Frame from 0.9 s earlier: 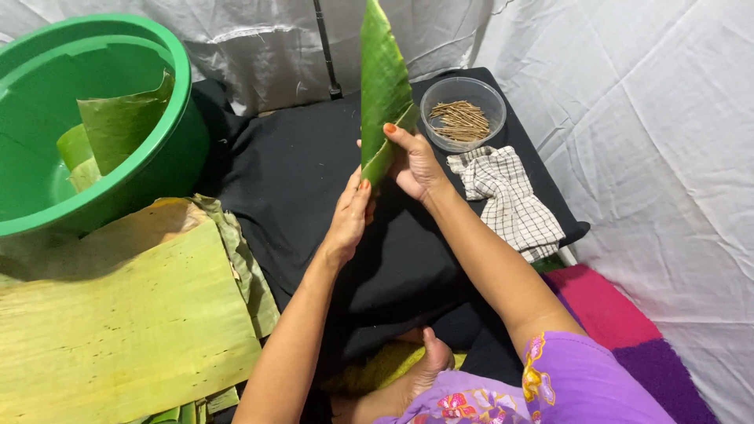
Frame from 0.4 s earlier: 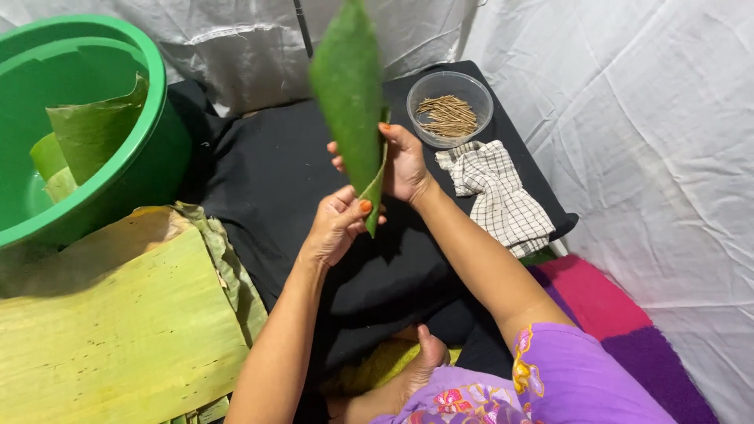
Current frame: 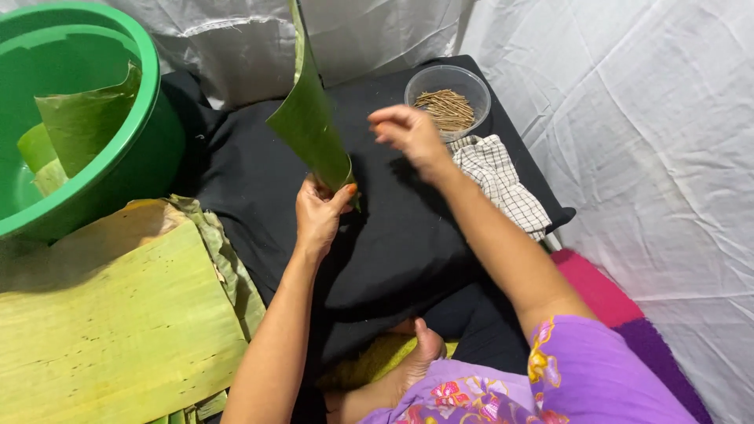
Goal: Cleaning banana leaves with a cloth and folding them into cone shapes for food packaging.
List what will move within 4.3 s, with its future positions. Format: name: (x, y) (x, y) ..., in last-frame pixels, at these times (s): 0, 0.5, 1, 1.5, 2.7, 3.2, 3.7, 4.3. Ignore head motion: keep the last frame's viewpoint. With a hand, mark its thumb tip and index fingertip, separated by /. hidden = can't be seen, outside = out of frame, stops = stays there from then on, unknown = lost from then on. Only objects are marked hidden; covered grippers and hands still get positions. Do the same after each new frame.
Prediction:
green banana leaf cone: (312, 122) (299, 116) (352, 95) (424, 59) (386, 39) stops
left hand: (352, 188)/(337, 181) (346, 187)/(335, 176) (374, 179)/(369, 164) (376, 140)/(385, 131) (381, 121)/(380, 112) stops
right hand: (379, 130)/(372, 116) (432, 115)/(425, 105) (393, 127)/(390, 102) (461, 42)/(449, 41) (431, 109)/(434, 111) (425, 119)/(428, 120) (435, 102)/(439, 108) (434, 108)/(444, 111)

